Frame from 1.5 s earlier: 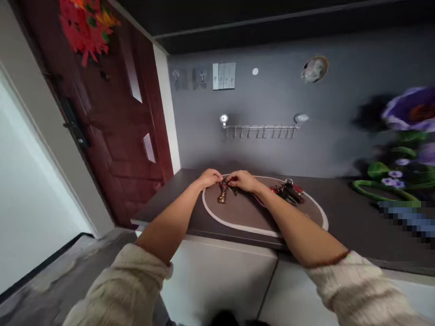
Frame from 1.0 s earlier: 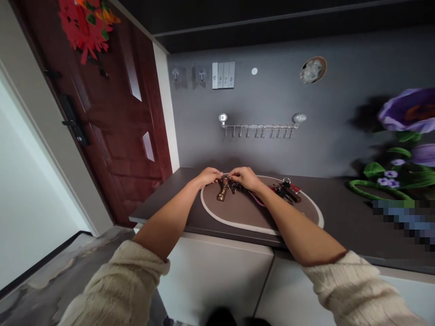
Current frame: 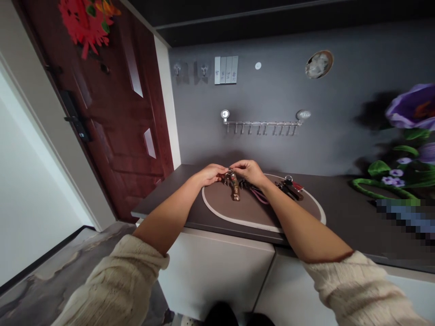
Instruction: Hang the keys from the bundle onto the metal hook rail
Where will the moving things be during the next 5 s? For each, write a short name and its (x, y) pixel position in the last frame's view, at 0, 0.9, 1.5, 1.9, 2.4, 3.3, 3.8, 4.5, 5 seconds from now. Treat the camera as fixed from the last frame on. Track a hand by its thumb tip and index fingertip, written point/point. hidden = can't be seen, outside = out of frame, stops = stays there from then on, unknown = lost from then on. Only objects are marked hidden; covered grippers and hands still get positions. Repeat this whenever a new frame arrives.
keys with brass gourd charm: (235, 186) (234, 176) (234, 146) (230, 145) stops
left hand: (229, 171)/(231, 172) (229, 158)/(229, 160) (218, 152)/(219, 158) (220, 153)/(222, 159) (219, 154)/(221, 160) (233, 177)/(234, 178) (232, 185)/(235, 182) (235, 178)/(236, 177) (236, 171)/(235, 173)
right hand: (233, 169)/(230, 168) (234, 163)/(234, 163) (235, 134)/(235, 135) (231, 133)/(230, 134) (231, 137)/(231, 138) (238, 179)/(237, 178) (238, 182)/(236, 181) (237, 175)/(237, 176) (238, 169)/(237, 170)

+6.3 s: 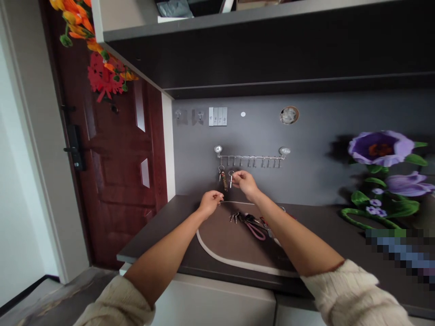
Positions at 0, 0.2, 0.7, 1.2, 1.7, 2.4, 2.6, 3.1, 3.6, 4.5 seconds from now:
silver keys on ring: (234, 217) (234, 217) (234, 217) (234, 217) (234, 217) (234, 217) (233, 215) (232, 215) (233, 212) (239, 204)
left hand: (223, 195)/(224, 198) (221, 195)/(222, 198) (219, 194)/(221, 197) (218, 194)/(220, 197) (215, 192)/(217, 194) (232, 207)/(231, 209) (233, 210)/(232, 212) (233, 208)/(233, 210) (233, 203)/(234, 204) (238, 196)/(237, 196)
right hand: (234, 175)/(233, 176) (234, 168)/(232, 168) (231, 166)/(230, 167) (231, 170)/(230, 171) (236, 176)/(235, 177) (240, 210)/(240, 211) (239, 211)/(240, 212) (240, 211)/(241, 212) (238, 210)/(238, 208) (242, 198)/(242, 199)

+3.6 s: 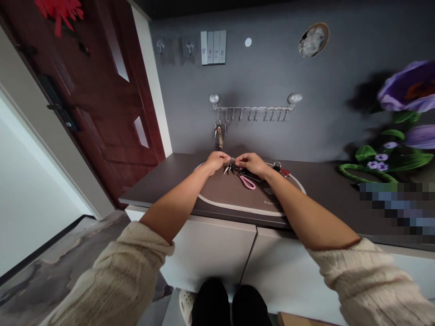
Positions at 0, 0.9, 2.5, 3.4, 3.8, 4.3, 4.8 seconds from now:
silver keys on ring: (229, 167) (236, 158) (233, 127) stops
left hand: (230, 158)/(232, 159) (235, 150)/(234, 151) (224, 150)/(225, 150) (227, 156)/(228, 156) (229, 165)/(230, 162) (229, 164)/(230, 163) (229, 159)/(231, 160)
right hand: (235, 164)/(235, 163) (239, 152)/(239, 154) (235, 119)/(233, 122) (241, 147)/(239, 147) (236, 165)/(238, 168) (235, 166)/(235, 168) (233, 159)/(232, 161)

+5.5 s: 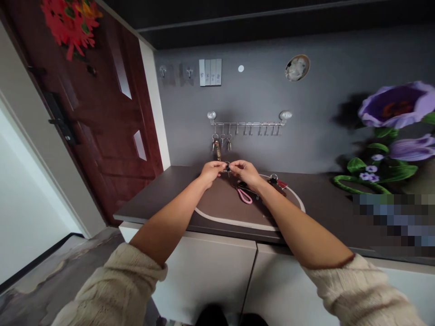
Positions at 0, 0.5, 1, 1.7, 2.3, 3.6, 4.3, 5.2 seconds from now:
small black-headed key: (228, 169) (231, 167) (240, 148) (238, 141) stops
keys with pink loop strap: (244, 196) (244, 196) (244, 196) (244, 196) (244, 196) (244, 196) (240, 192) (236, 182)
left hand: (227, 165)/(227, 165) (231, 164)/(231, 163) (226, 165)/(227, 166) (226, 167)/(227, 169) (226, 167)/(227, 170) (236, 177)/(234, 179) (236, 180)/(236, 181) (237, 166)/(237, 166)
right hand: (230, 166)/(230, 166) (234, 163)/(234, 165) (242, 143)/(243, 146) (241, 134)/(240, 135) (240, 137)/(239, 138) (246, 181)/(245, 182) (246, 181)/(244, 182) (244, 172)/(242, 171)

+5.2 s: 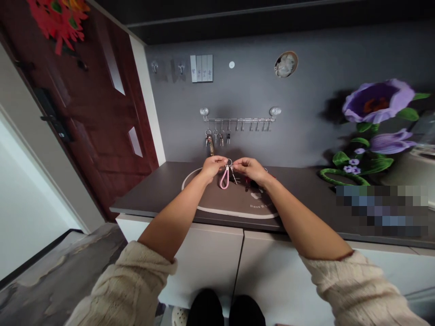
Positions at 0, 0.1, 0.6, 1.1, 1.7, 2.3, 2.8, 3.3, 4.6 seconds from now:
keys with pink loop strap: (226, 176) (226, 175) (226, 173) (229, 169) (237, 143) stops
left hand: (229, 161)/(229, 160) (229, 161)/(229, 160) (231, 159)/(230, 158) (229, 157)/(229, 156) (227, 162)/(227, 163) (223, 161)/(225, 161) (222, 161)/(224, 162) (223, 163)/(225, 164) (229, 177)/(230, 174)
right hand: (234, 166)/(233, 165) (235, 164)/(233, 164) (234, 163)/(234, 164) (237, 159)/(238, 161) (245, 135)/(244, 136) (240, 132)/(239, 132) (241, 139)/(241, 137) (241, 146)/(243, 142) (231, 172)/(232, 173)

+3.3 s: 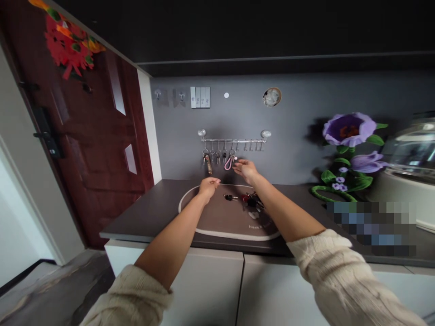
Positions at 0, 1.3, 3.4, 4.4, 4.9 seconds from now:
black-headed key on ring: (230, 197) (226, 191) (238, 155) stops
left hand: (219, 181)/(221, 182) (225, 196)/(226, 192) (231, 185)/(231, 186) (232, 190)/(231, 189) (239, 190)/(240, 189)
right hand: (236, 164)/(238, 161) (227, 191)/(228, 191) (241, 150)/(239, 150) (242, 160)/(241, 159) (249, 187)/(247, 186)

